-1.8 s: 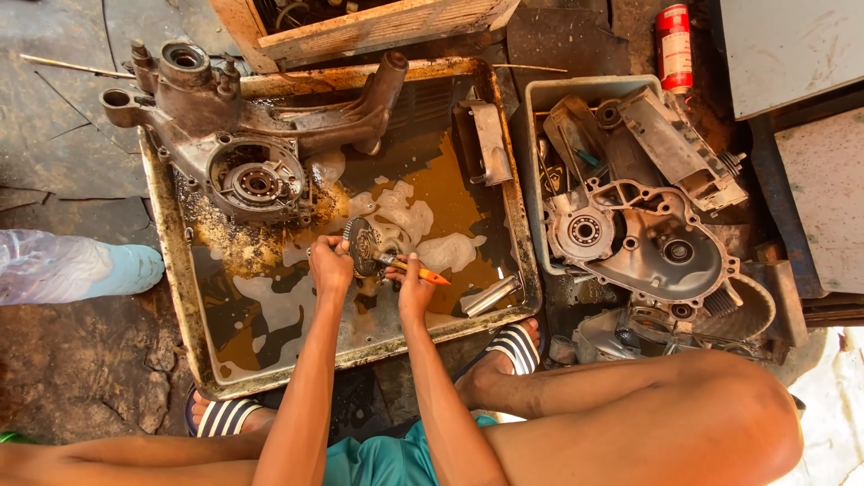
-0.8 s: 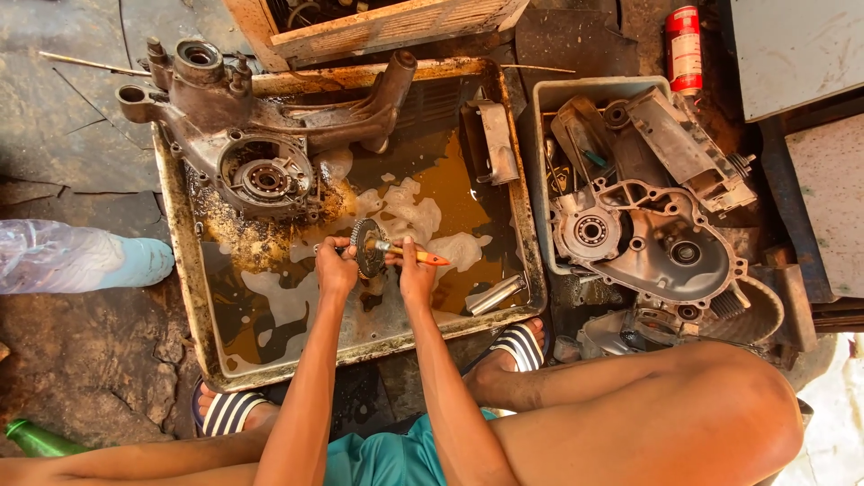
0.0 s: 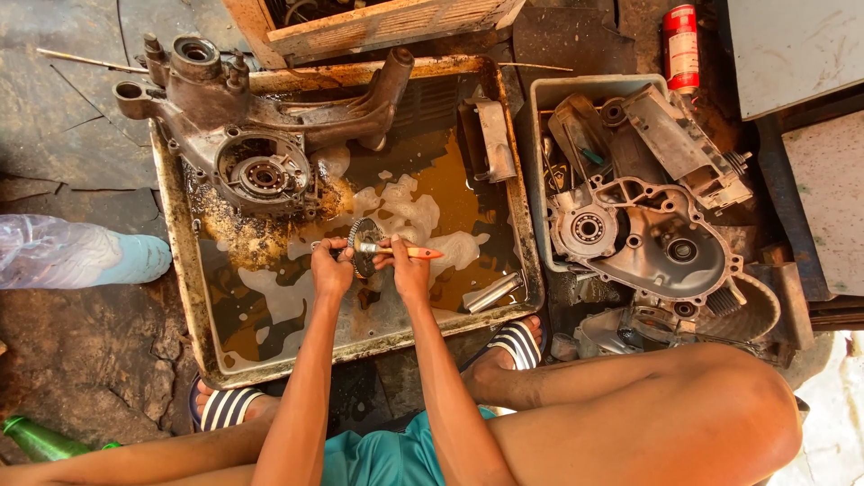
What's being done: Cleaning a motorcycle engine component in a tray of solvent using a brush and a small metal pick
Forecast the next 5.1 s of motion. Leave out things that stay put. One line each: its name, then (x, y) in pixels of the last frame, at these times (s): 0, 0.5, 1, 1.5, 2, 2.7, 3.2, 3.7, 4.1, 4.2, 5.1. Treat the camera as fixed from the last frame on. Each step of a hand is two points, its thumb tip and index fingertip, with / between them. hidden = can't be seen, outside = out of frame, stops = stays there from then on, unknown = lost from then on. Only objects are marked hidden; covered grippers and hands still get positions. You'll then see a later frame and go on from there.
orange-handled paintbrush: (401, 251) (405, 252) (407, 256) (412, 262) (415, 267) (406, 256) (402, 248) (406, 253) stops
right hand: (397, 235)/(382, 242) (402, 239)/(389, 247) (395, 246)/(385, 256) (404, 252)/(393, 261) (421, 257)/(411, 263) (410, 240)/(393, 240) (401, 233)/(388, 234) (401, 239)/(392, 239) (402, 236)/(392, 238) (404, 238)/(391, 239) (398, 238)/(384, 238)

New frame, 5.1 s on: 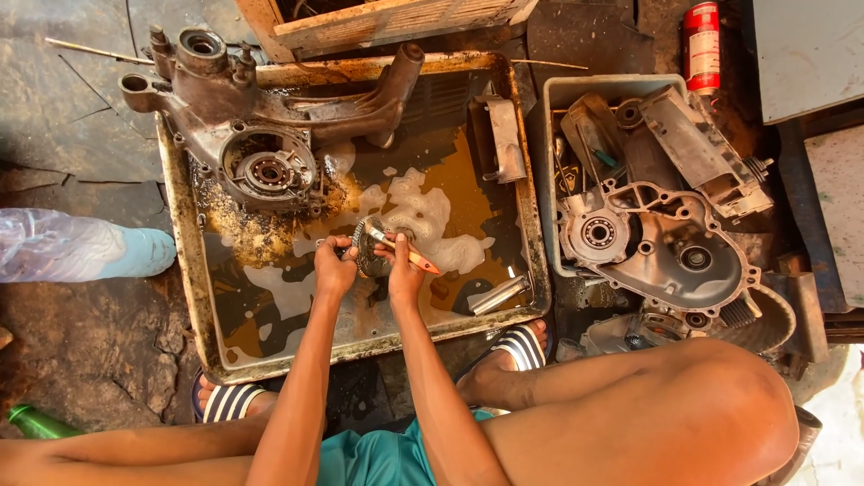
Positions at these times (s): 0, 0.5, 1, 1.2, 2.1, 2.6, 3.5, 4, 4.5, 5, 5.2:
right hand: (402, 234)/(389, 234) (406, 244)/(398, 244) (396, 237)/(388, 238) (406, 236)/(389, 237) (407, 230)/(390, 237) (410, 232)/(390, 250) (415, 244)/(396, 259) (420, 244)/(400, 254) (410, 231)/(393, 245) stops

